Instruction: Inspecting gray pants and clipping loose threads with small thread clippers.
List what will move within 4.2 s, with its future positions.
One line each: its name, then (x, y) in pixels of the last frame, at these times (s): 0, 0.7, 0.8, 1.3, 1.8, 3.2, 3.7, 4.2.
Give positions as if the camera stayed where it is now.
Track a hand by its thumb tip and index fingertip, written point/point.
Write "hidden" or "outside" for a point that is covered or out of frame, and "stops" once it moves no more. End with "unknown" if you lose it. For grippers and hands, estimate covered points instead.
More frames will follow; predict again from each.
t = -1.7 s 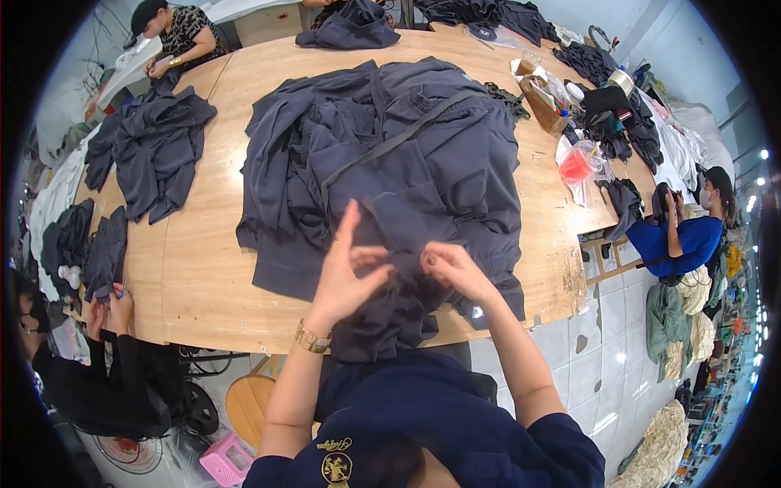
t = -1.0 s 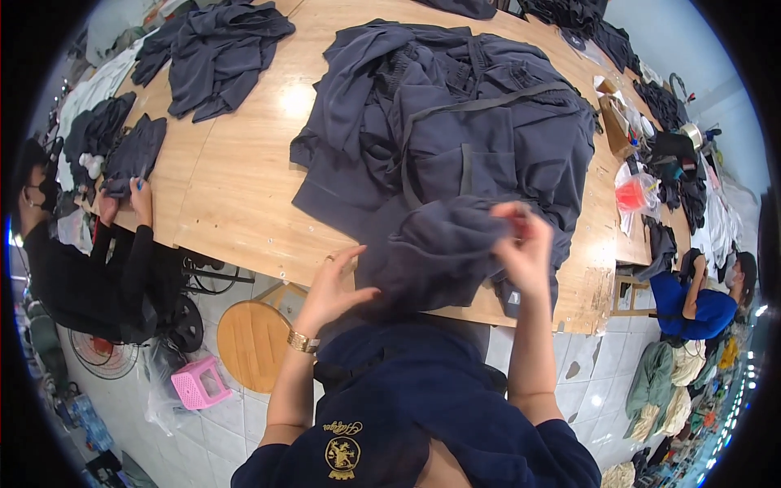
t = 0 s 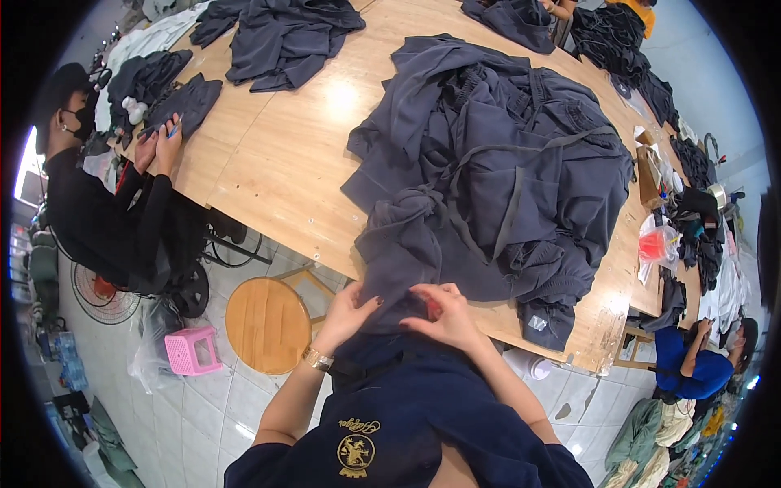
gray pants: (400, 268) (414, 264) (420, 259) (460, 268) (359, 202) (265, 184) stops
red-handled thread clippers: (432, 306) (439, 272) (436, 258) (478, 291) (554, 282) (526, 281) (521, 284) (516, 260)
left hand: (379, 294)/(374, 282) (400, 244)/(397, 252) (410, 235)/(412, 249) (454, 291)/(450, 236) (334, 207)/(313, 158) (370, 471)/(429, 454) (346, 481)/(413, 478) (311, 451)/(355, 456)
right hand: (409, 316)/(418, 290) (421, 273)/(429, 273) (419, 267)/(427, 264) (459, 284)/(470, 295) (546, 262)/(537, 275) (511, 266)/(505, 277) (509, 265)/(507, 283) (508, 252)/(516, 242)

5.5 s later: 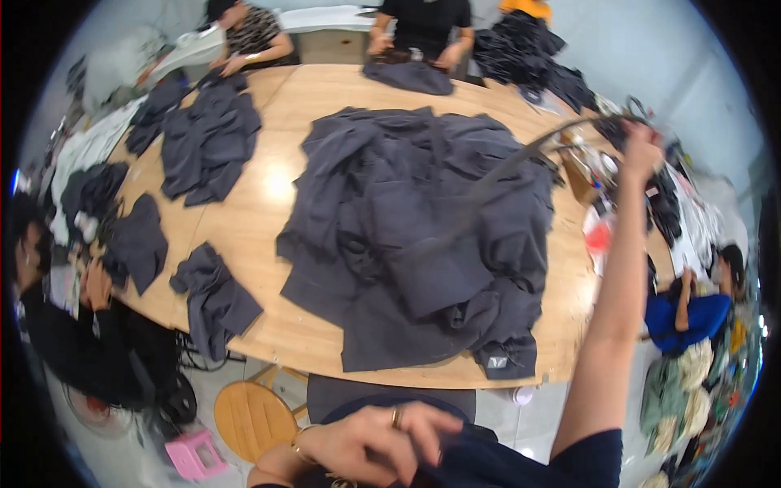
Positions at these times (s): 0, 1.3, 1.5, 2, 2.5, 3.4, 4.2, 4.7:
gray pants: (216, 299) (221, 304) (316, 308) (346, 311) (335, 312) (319, 316) stops
red-handled thread clippers: hidden (461, 244) (389, 271) (405, 277) (344, 264) (321, 282) stops
long dark fabric strip: (525, 152) hidden hidden (564, 225) stops
gray pants with elastic waistband: (421, 274) (412, 265) (446, 250) stops
left hand: (400, 487)/(412, 486) (239, 281)/(238, 280) (250, 258)/(253, 251) (327, 271)/(329, 260) (309, 244)/(305, 255) (277, 257)/(285, 260) stops
right hand: (635, 127)/(630, 126) (467, 239)/(455, 223) (383, 271)/(373, 255) (389, 281)/(386, 275) (327, 274)/(333, 263) (316, 292)/(336, 291) (315, 294)/(336, 286) (313, 292)/(334, 284)

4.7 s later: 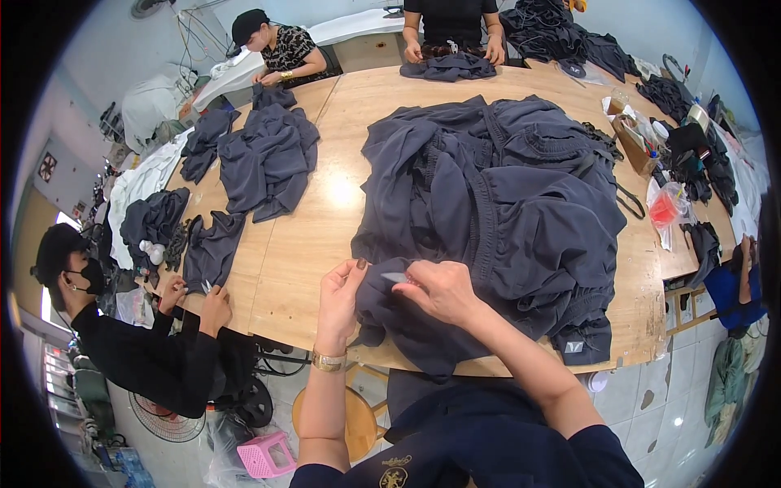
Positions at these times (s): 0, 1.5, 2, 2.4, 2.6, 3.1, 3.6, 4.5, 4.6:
red-handled thread clippers: (399, 278) (428, 278) (428, 326) (436, 321) (452, 311) (439, 326) (434, 327) stops
left hand: (360, 262)/(369, 266) (376, 325)/(398, 318) (402, 327)/(405, 316) (402, 328)/(407, 316) (402, 328)/(406, 315) (397, 328)/(401, 317) (402, 328)/(405, 317) stops
right hand: (397, 289)/(417, 280) (420, 296)/(423, 288) (426, 325)/(429, 313) (425, 325)/(435, 311) (429, 317)/(442, 308) (437, 339)/(454, 330) stops

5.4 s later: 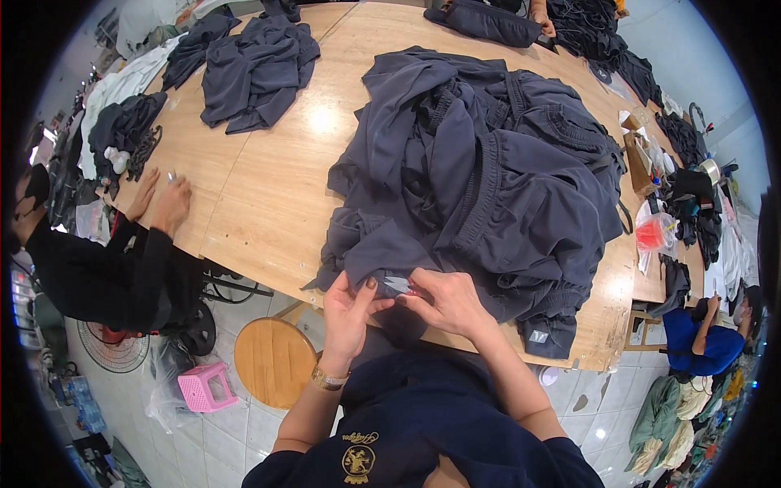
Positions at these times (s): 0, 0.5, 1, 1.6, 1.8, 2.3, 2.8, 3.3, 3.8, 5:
red-handled thread clippers: (403, 287) (404, 287) (408, 280) (432, 256) (441, 272) (407, 290) (408, 281) (443, 264) (463, 258) (497, 203)
left hand: (371, 280)/(375, 266) (375, 281)/(377, 266) (373, 281)/(376, 266) (376, 283)/(380, 266) (371, 281)/(376, 266) (367, 279)/(374, 264) (371, 278)/(377, 263) (325, 249)/(326, 232) (392, 284)/(386, 279) (307, 273)/(305, 266)
right hand: (404, 299)/(423, 291) (404, 301)/(423, 291) (406, 296)/(424, 288) (412, 279)/(416, 286) (435, 283)/(434, 291) (405, 301)/(422, 290) (402, 295)/(420, 287) (421, 278)/(445, 270) (442, 270)/(457, 267) (466, 203)/(480, 206)

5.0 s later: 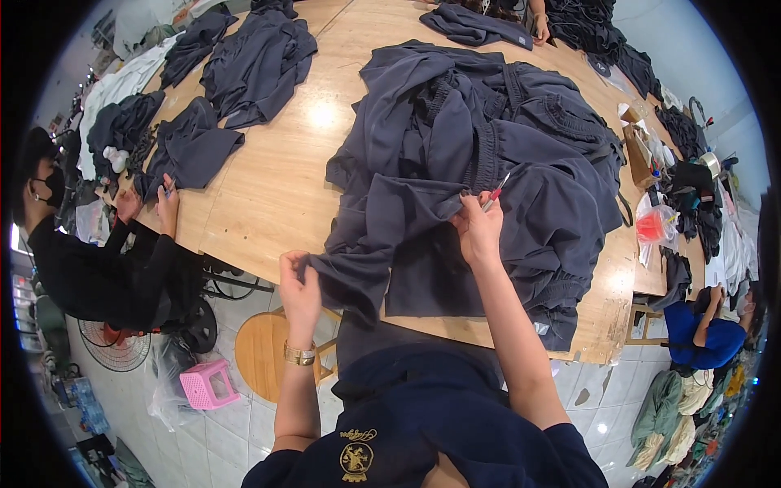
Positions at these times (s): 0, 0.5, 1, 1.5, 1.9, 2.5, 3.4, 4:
gray pants: (378, 238) (388, 238) (379, 262) (382, 261) (379, 246) stops
red-handled thread clippers: (495, 193) (497, 200) (447, 268) (440, 277) (423, 272) (399, 286) (414, 266) (411, 267)
left hand: (306, 265)/(303, 258) (397, 264)/(388, 250) (323, 285)/(326, 293) (375, 288)/(381, 287) (364, 270)/(376, 263) (363, 278)/(371, 261) (366, 279)/(372, 263) (384, 292)/(385, 277)
right hand: (464, 193)/(479, 196) (466, 200)/(480, 204) (419, 274)/(434, 271) (417, 285)/(430, 285) (417, 284)/(431, 287) (398, 297)/(417, 293) (405, 280)/(417, 282) (406, 281)/(405, 280)

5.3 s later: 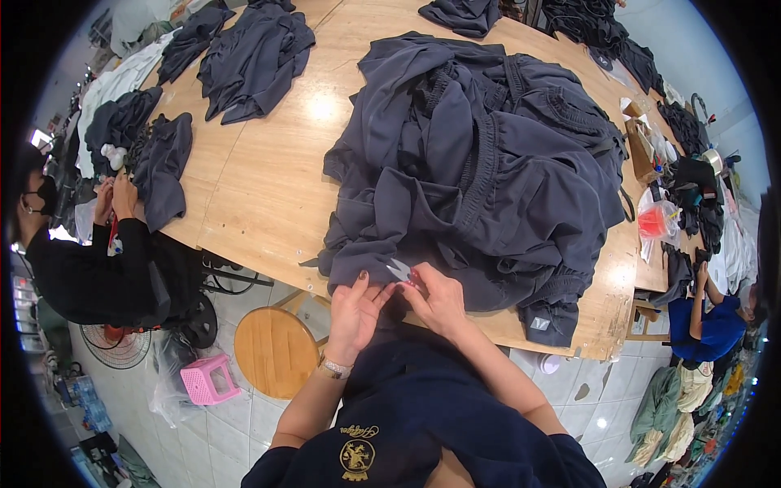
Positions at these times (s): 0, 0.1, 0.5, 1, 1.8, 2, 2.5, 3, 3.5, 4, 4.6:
gray pants: (376, 244) (376, 244) (375, 244) (378, 244) (406, 261) stops
red-handled thread clippers: (403, 273) (403, 276) (401, 275) (420, 256) (445, 248) (441, 250) (424, 288) (423, 287) (421, 278) (420, 271) (422, 268)
left hand: (363, 272)/(375, 264) (361, 272)/(374, 267) (362, 275)/(375, 267) (374, 290)/(367, 278) (391, 272)/(387, 262) (386, 266)/(388, 260) (382, 259)/(384, 248) (380, 260)/(382, 248) (380, 257)/(381, 243) (386, 260)/(387, 246) (381, 261)/(381, 242)
right hand: (402, 284)/(414, 277) (401, 288)/(414, 280) (398, 287)/(413, 281) (408, 274)/(416, 265) (425, 277)/(436, 268) (422, 273)/(434, 266) (423, 302)/(444, 293) (425, 303)/(445, 290) (426, 298)/(441, 282) (421, 286)/(435, 276) (416, 283)/(431, 277)

